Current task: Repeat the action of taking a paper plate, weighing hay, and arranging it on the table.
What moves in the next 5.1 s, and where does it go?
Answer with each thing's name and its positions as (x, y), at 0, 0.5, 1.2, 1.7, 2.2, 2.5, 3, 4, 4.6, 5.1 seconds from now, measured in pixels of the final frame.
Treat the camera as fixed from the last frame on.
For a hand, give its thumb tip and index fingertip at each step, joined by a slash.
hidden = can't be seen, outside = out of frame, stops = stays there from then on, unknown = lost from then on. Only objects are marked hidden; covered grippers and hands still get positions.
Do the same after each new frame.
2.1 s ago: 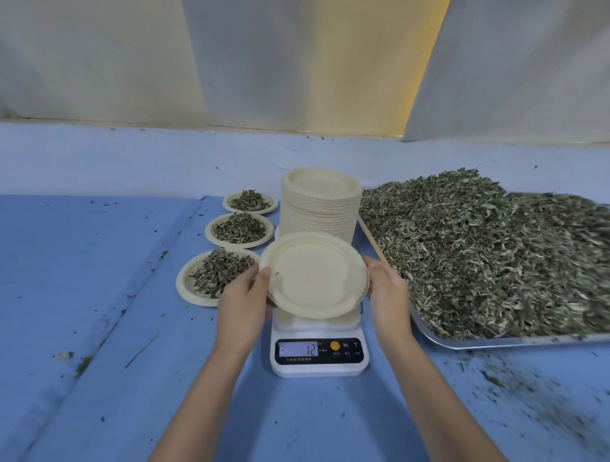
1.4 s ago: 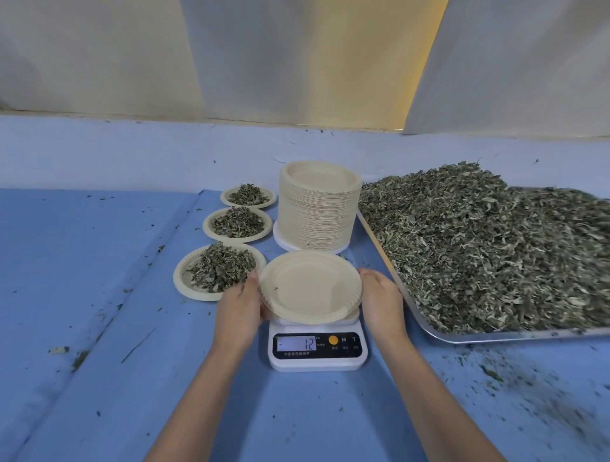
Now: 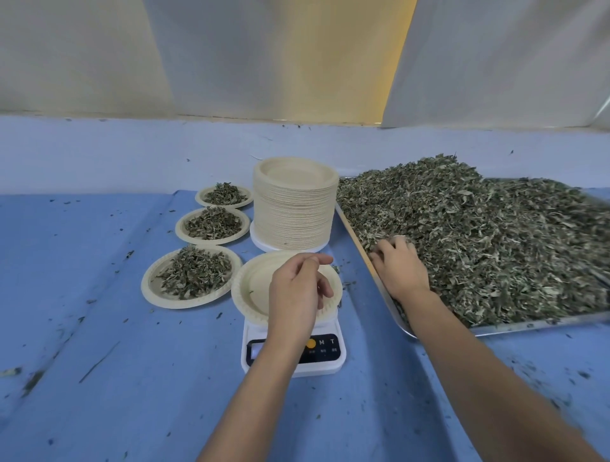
handful of dried hay: hidden (392, 247) (378, 222) (287, 261) (289, 272) (293, 269) (288, 267) (294, 286) stops
left hand: (311, 260)/(333, 261) (308, 260)/(331, 261) (265, 250)/(288, 244) (228, 251)/(248, 238) (233, 253)/(251, 243) (230, 254)/(250, 243) (273, 235)/(259, 207) (275, 242)/(288, 229) (270, 241)/(292, 237) (278, 250)/(299, 245)
right hand: (375, 250)/(377, 249) (381, 259)/(382, 256) (391, 199)/(379, 195) (292, 244)/(275, 234) (298, 229)/(284, 219) (309, 218)/(300, 206) (287, 231)/(277, 219) (312, 227)/(297, 220) (387, 280)/(382, 272) (396, 280)/(384, 274)

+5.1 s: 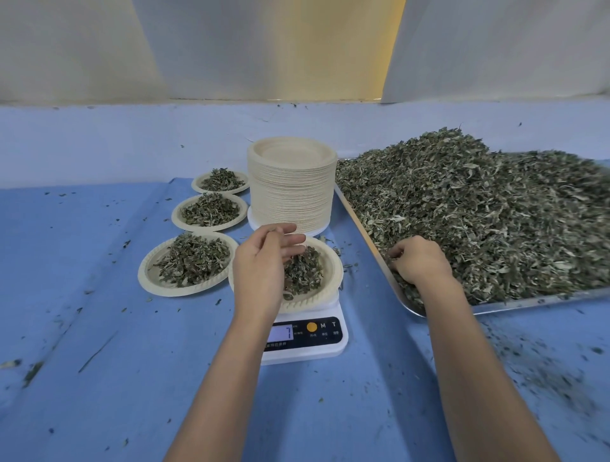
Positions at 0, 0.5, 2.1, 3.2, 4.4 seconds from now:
beige paper plate: (288, 272) (288, 272) hidden (135, 365) (135, 365)
handful of dried hay: (295, 270) (295, 270) hidden (135, 363) (135, 363)
left hand: (273, 232)/(296, 226) (236, 236)/(255, 224) (245, 217)/(262, 206) (230, 208)/(249, 197) (240, 206)/(259, 200)
right hand: (399, 260)/(386, 255) (347, 229)/(338, 221) unknown

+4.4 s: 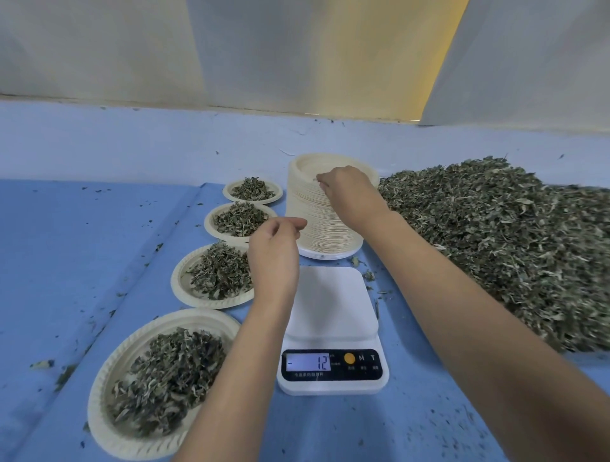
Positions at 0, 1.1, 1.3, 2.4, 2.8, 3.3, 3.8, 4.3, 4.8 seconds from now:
beige paper plate: (333, 171) (322, 267) (327, 286) (326, 298) stops
handful of dried hay: hidden hidden hidden hidden (442, 267) (445, 249) (344, 265) (330, 291) (333, 299)
left hand: (286, 225)/(308, 221) (273, 259)/(283, 251) (257, 256)/(270, 285) (335, 255)/(350, 244) (355, 268)/(375, 263) (333, 256)/(353, 253) (294, 243)/(318, 236) (289, 241)/(312, 235) (276, 245)/(303, 240)
right hand: (334, 181)/(323, 181) (379, 250)/(365, 232) (378, 264)/(385, 290) (426, 294)/(420, 267) (436, 288)/(423, 278) (443, 226)/(435, 222) (334, 242)/(329, 225) (332, 259)/(309, 246) (353, 239)/(344, 218)

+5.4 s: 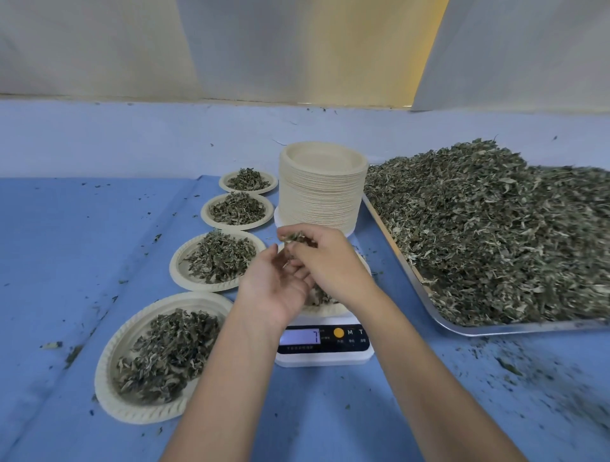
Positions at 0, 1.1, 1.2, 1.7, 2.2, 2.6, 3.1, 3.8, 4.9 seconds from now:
beige paper plate: (316, 279) (316, 279) (316, 279) (316, 279) (316, 279) (316, 279) (312, 274) (234, 219) (178, 185)
handful of dried hay: (319, 291) (319, 291) (319, 291) (319, 291) (319, 291) (319, 291) (309, 270) (222, 212) (175, 181)
small pinch of dried hay: (298, 240) (339, 253) (380, 249) hidden hidden hidden hidden hidden hidden
left hand: (282, 244)/(300, 241) (340, 237)/(348, 226) (377, 226)/(389, 229) (434, 222)/(451, 227) (303, 216)/(321, 200) (252, 254)/(259, 236) (262, 258)/(263, 238) (191, 218)/(181, 199) (180, 196)/(176, 194)
right hand: (290, 245)/(275, 231) (376, 233)/(368, 216) (413, 231)/(405, 212) (448, 250)/(443, 226) (379, 230)/(375, 214) (373, 245)/(367, 230) (362, 262)/(361, 233) (275, 228)/(273, 221) (227, 170)/(224, 167)

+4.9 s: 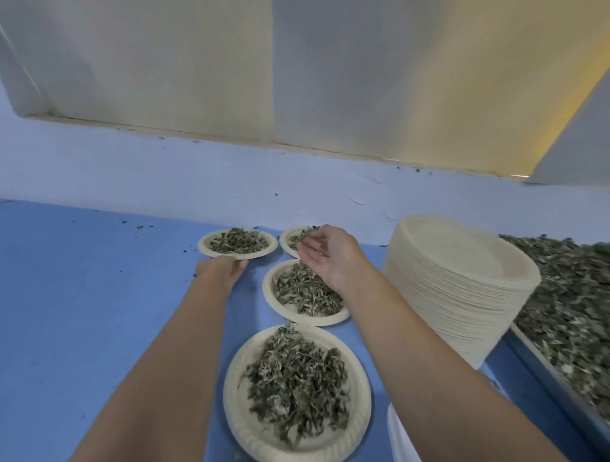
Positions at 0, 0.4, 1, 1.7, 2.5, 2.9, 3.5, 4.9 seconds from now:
beige paper plate: (467, 251) (467, 251) (467, 251) (467, 251) (478, 250) (481, 249) (533, 329) outside
left hand: (237, 258)/(230, 253) (224, 258)/(226, 256) (238, 239)/(239, 253) (338, 232)/(364, 226) (419, 298)/(447, 285) (402, 306)/(430, 295) (427, 311)/(448, 339) (377, 392)/(370, 436)
right hand: (310, 238)/(308, 236) (303, 239)/(297, 235) (305, 249)/(298, 240) (407, 214)/(394, 209) (465, 264)/(454, 273) (487, 272)/(452, 242) (540, 405)/(521, 370) outside

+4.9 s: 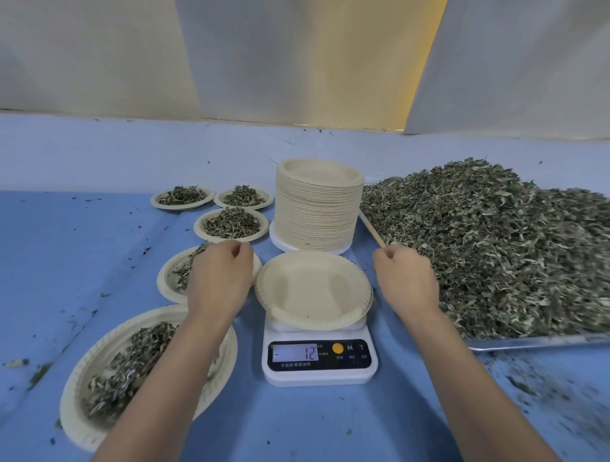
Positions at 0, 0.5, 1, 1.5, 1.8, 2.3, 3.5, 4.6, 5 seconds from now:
handful of dried hay: hidden hidden hidden hidden (410, 241) (405, 238) (309, 274) (315, 270) (319, 271)
left hand: (240, 244)/(239, 271) (356, 218)/(382, 231) (361, 216)/(383, 228) (358, 221)/(381, 233) (356, 223)/(379, 234) (353, 223)/(374, 234) (248, 216)/(267, 213) (260, 226)/(282, 223) (262, 224)/(281, 221)
right hand: (385, 253)/(387, 275) (424, 292)/(431, 306) (396, 236)/(392, 220) (389, 244)/(386, 233) (395, 256)/(396, 252) (410, 220)/(410, 221) (288, 251)/(280, 254) (295, 247)/(297, 227) (318, 237)/(300, 224)

